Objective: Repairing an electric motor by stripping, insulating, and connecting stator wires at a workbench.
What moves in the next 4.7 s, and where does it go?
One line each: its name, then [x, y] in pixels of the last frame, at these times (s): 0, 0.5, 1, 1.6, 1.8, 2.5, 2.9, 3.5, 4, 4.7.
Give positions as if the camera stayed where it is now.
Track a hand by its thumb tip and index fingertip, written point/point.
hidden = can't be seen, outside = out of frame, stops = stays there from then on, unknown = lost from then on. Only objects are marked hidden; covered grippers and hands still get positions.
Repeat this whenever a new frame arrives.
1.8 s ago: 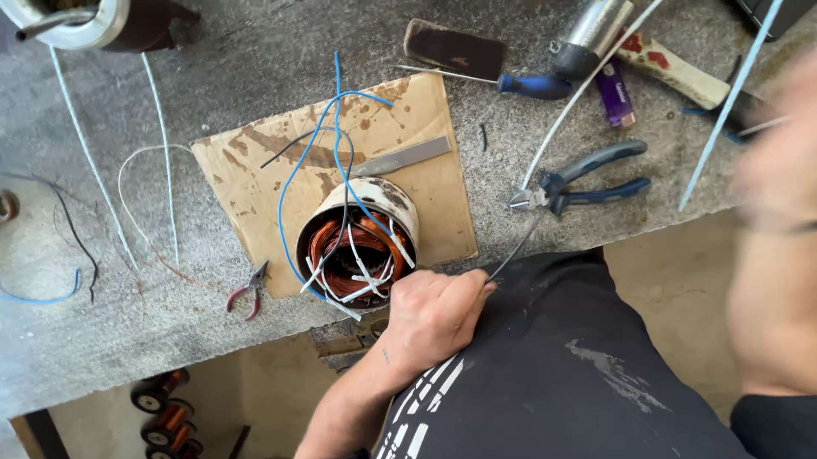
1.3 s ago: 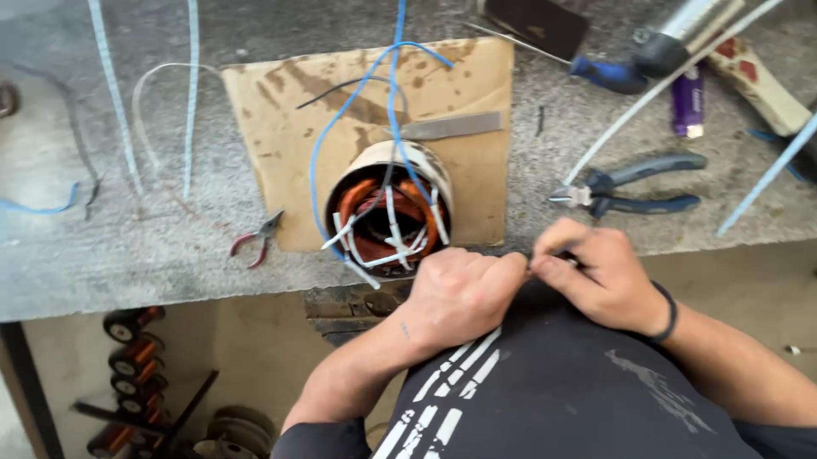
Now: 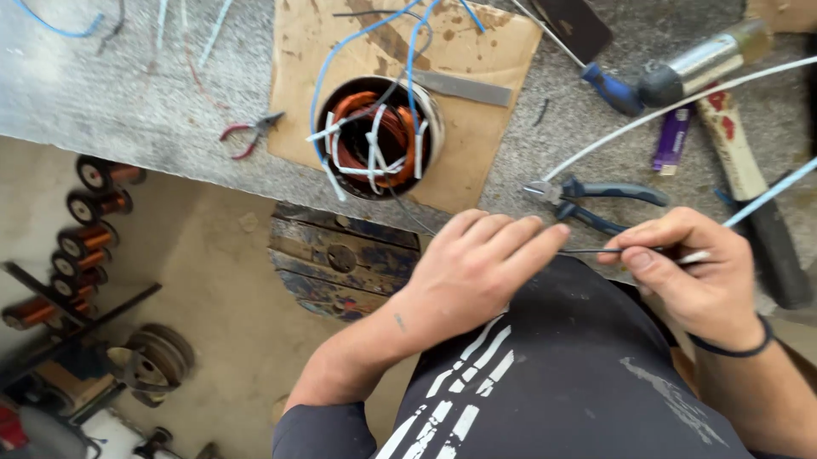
black stator lead wire: [562, 252] [527, 250] [479, 248] [477, 248] [474, 247] [481, 248] [583, 239] [572, 253] [570, 254] [556, 249]
short white insulating sleeve: [694, 258] [703, 282] [714, 270] [663, 253] [660, 251] [644, 255] [645, 250] [627, 258] [595, 260] [623, 246]
left hand: [530, 246]/[557, 227] [598, 256]/[631, 249] [590, 245]/[647, 225] [599, 249]/[636, 235] [594, 247]/[631, 233] [610, 251]/[625, 240] [582, 251]/[565, 238] [555, 245]/[556, 244] [555, 245]/[555, 245] [552, 241]/[543, 235]
right hand: [627, 252]/[631, 247] [629, 263]/[637, 252] [731, 284]/[692, 241] [669, 258]/[666, 246] [669, 255]/[666, 244] [652, 257]/[646, 247] [648, 259]/[649, 244] [631, 264]/[633, 251] [595, 263]/[596, 256] [574, 253]/[566, 247]

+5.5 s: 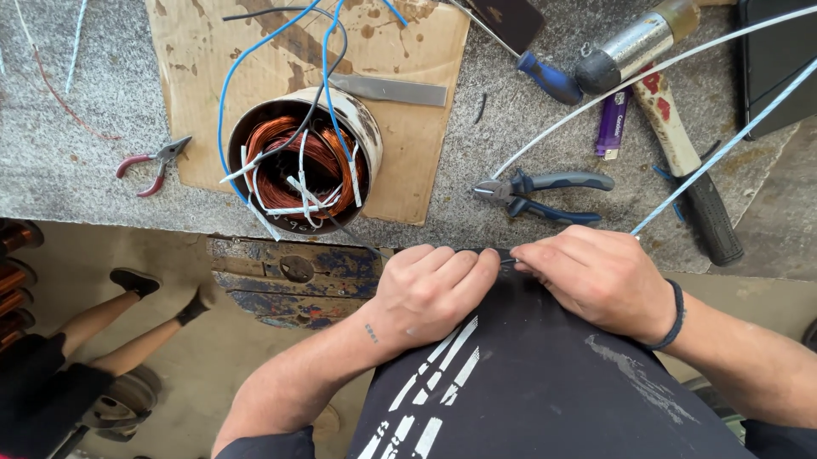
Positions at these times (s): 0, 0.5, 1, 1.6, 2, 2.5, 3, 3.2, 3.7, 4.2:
black stator lead wire: [504, 261] [496, 262] [494, 263] [491, 262] [479, 260] [482, 259] [458, 259] stops
short white insulating sleeve: [568, 249] [565, 250] [567, 248] [560, 249] [550, 249] [544, 246] [543, 246] [544, 247] [537, 248] [542, 256]
left hand: [488, 268]/[489, 257] [482, 263]/[482, 253] [472, 259]/[477, 262] [488, 261]/[481, 247] [462, 267]/[468, 254] [463, 265]/[472, 256] [444, 265]/[446, 254] [440, 265]/[447, 253] [442, 264]/[442, 255] [448, 260]/[450, 249]
right hand: [524, 264]/[513, 257] [516, 263]/[509, 254] [529, 269]/[516, 259] [509, 261]/[502, 250] [509, 257]/[505, 251] [490, 257]/[486, 255] [492, 252]/[489, 246] [493, 258]/[485, 251] [482, 260]/[469, 251] [485, 263]/[476, 255]

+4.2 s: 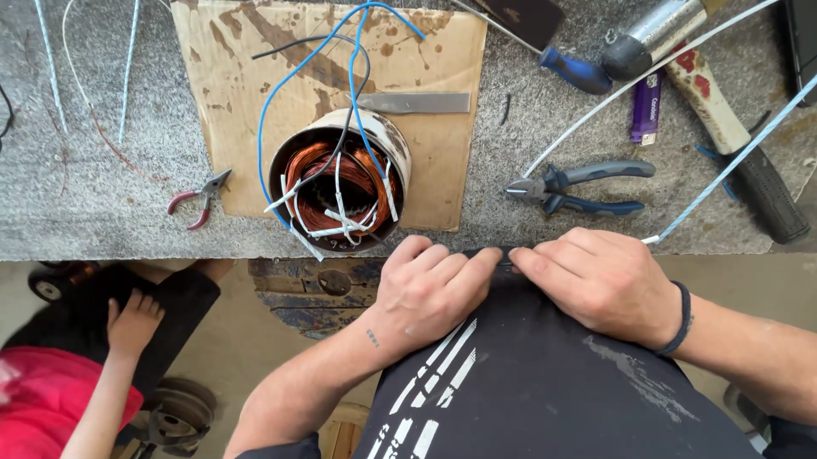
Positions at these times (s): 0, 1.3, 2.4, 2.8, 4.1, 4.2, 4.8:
black stator lead wire: [503, 264] [494, 267] [489, 262] [483, 258] [502, 257] [498, 261] [478, 259]
short white insulating sleeve: [590, 251] [567, 256] [560, 254] [559, 255] [614, 235] [614, 230] [596, 253]
left hand: [491, 264]/[491, 253] [478, 262]/[477, 260] [478, 267]/[467, 270] [473, 267]/[474, 257] [498, 267]/[493, 251] [492, 270]/[487, 255] [469, 266]/[469, 260]
right hand: [529, 263]/[519, 255] [530, 264]/[519, 255] [510, 265]/[500, 256] [529, 262]/[527, 238] [611, 249]/[562, 237] [565, 257]/[529, 247] [502, 256]/[493, 251]

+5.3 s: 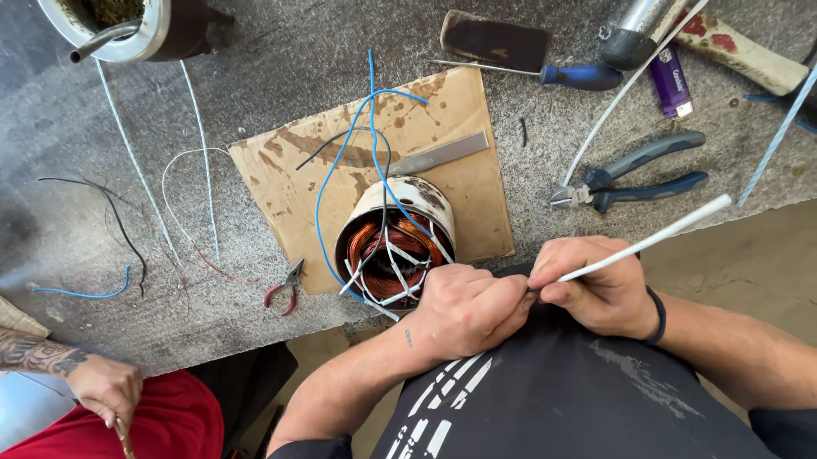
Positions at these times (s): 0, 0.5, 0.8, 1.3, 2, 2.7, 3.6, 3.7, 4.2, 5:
black stator lead wire: [531, 292] [541, 282] [554, 275] [558, 268] [526, 250] [537, 258] [546, 240] [536, 256] [541, 241] [551, 241]
short white insulating sleeve: [641, 245] [650, 231] [701, 218] outside hidden hidden hidden hidden hidden hidden
left hand: [528, 299]/[525, 291] [529, 292]/[530, 289] [533, 291]/[533, 287] [541, 280]/[531, 281] [526, 270]/[519, 266] [509, 272]/[509, 282] [517, 272]/[518, 278] [516, 273]/[513, 281] [522, 269]/[519, 259] [522, 265]/[524, 254]
right hand: [542, 286]/[533, 283] [567, 264]/[554, 269] [621, 248]/[593, 255] outside/[810, 192] [528, 255]/[534, 262] [762, 198]/[749, 208] [651, 185]/[642, 199] [729, 155]/[713, 168] [570, 257]/[563, 233] [695, 187]/[690, 188]

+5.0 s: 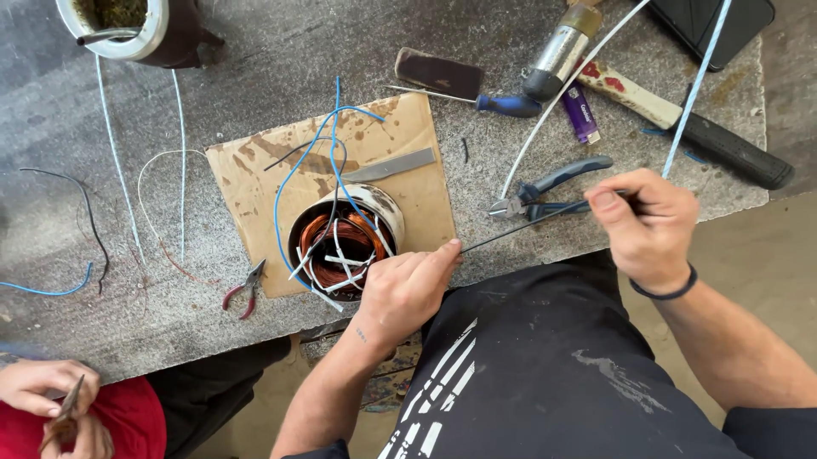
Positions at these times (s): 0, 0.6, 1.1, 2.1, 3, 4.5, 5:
black stator lead wire: [485, 241] [458, 234] [466, 221] [466, 221] [444, 236] [481, 292] [480, 296]
long light blue sleeving tube: [696, 89] [696, 89] [750, 72] outside outside stops
left hand: [454, 254]/[454, 243] [454, 251]/[452, 232] [518, 246]/[515, 230] [486, 227]/[482, 221] [495, 180]/[500, 170] [585, 270]/[602, 248] [579, 275]/[597, 253]
right hand: [596, 191]/[593, 193] [726, 140]/[723, 142] [690, 193]/[675, 197] [723, 70]/[717, 63] [634, 66]/[658, 57] [673, 239]/[664, 220] [664, 240]/[655, 224]

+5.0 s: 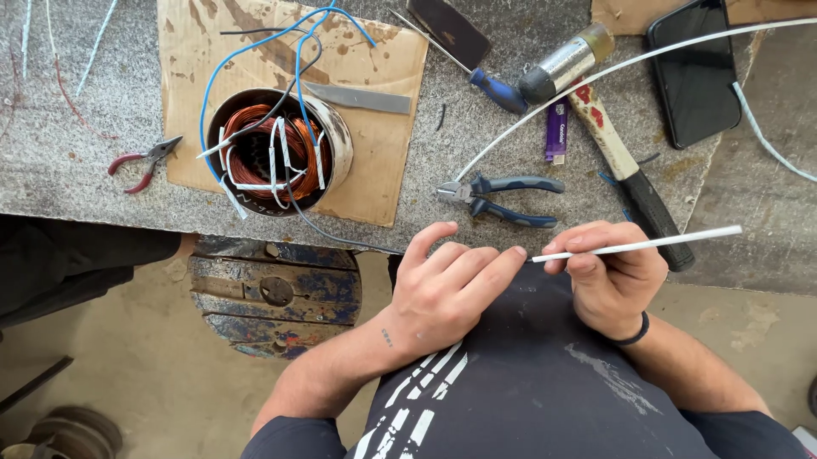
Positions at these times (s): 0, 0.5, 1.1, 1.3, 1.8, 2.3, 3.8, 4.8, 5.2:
black stator lead wire: [393, 251] [389, 254] [384, 254] [383, 256] [415, 258] [390, 256] [400, 250] [363, 243] [345, 236]
short white insulating sleeve: [638, 246] [638, 255] [620, 233] [620, 271] [610, 230] [559, 195] [545, 237] [506, 232] [479, 228]
left hand: [495, 262]/[519, 250] [491, 263]/[516, 253] [490, 268]/[511, 252] [487, 266]/[507, 250] [475, 263]/[477, 245] [414, 247]/[425, 252] [444, 241]/[449, 237] [397, 234]/[401, 235] [385, 225]/[388, 227]
right hand: [580, 262]/[577, 247] [576, 267]/[577, 250] [554, 255]/[560, 247] [537, 265]/[551, 257] [546, 255]/[562, 243] [541, 276]/[522, 256] [487, 258]/[485, 245] [452, 250]/[454, 246] [424, 243]/[427, 241]

